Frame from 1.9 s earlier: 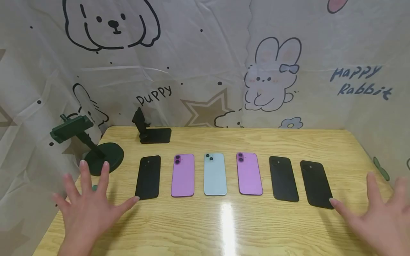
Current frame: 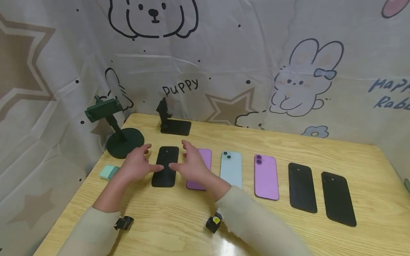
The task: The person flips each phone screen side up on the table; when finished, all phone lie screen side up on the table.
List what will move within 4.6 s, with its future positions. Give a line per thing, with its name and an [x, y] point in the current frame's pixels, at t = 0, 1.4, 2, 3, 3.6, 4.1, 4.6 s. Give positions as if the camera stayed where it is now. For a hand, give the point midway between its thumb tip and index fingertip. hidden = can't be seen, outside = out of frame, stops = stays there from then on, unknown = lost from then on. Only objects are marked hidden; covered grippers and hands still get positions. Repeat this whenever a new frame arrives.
black phone: [165, 166] [165, 164] [158, 160] [160, 156] [163, 160] [165, 164] [166, 166]
right hand: [177, 150] [174, 159] [165, 158] [166, 150] [173, 156] stops

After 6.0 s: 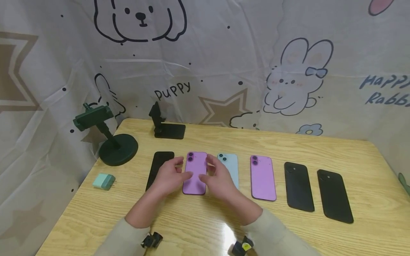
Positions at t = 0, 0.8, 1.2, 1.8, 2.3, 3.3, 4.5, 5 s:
purple phone: [195, 173] [195, 172] [194, 166] [191, 162] [193, 160] [193, 168] stops
left hand: [188, 163] [185, 165] [186, 166] [187, 155] [190, 156] [185, 162] [184, 162] [207, 164]
right hand: [204, 163] [205, 163] [205, 166] [195, 163] [193, 155] [203, 162] [202, 165] [228, 166]

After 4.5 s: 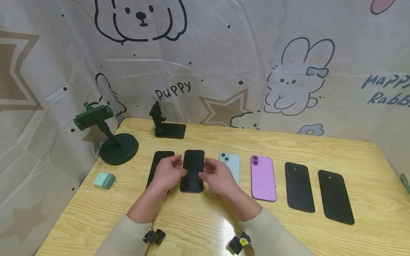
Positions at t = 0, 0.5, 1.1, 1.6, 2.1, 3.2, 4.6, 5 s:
left hand: [184, 162] [207, 163] [220, 167] [220, 169] [224, 162] [220, 160] [216, 164] [215, 163]
right hand: [202, 165] [228, 165] [237, 166] [237, 171] [232, 167] [240, 162] [238, 169] [241, 169]

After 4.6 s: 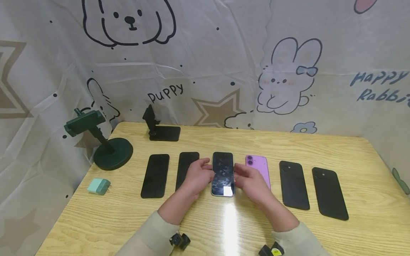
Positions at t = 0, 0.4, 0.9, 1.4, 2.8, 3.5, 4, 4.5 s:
left hand: [211, 166] [210, 164] [234, 168] [249, 171] [256, 157] [257, 163] [253, 162] [250, 169]
right hand: [233, 170] [236, 169] [260, 169] [263, 170] [259, 165] [268, 160] [272, 165] [271, 169]

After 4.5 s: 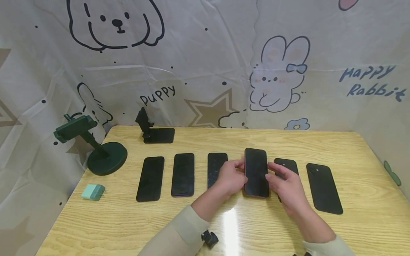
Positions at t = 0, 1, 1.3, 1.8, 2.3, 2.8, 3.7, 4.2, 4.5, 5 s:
black phone: [289, 171] [289, 171] [289, 171] [289, 171] [291, 181] [292, 175] [302, 170] [297, 172] [296, 174] [295, 178]
left hand: [245, 168] [242, 169] [242, 167] [267, 170] [281, 171] [278, 171] [294, 168] [286, 164] [278, 165] [280, 170]
right hand: [265, 167] [261, 171] [262, 170] [292, 170] [295, 172] [294, 172] [298, 166] [299, 167] stops

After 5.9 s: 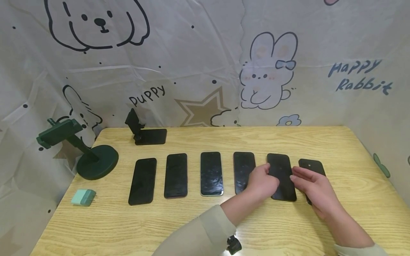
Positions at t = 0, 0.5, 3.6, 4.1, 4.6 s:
black phone: [314, 171] [314, 171] [322, 178] [322, 182] hidden
right hand: [289, 169] [291, 168] [331, 177] [334, 179] unknown

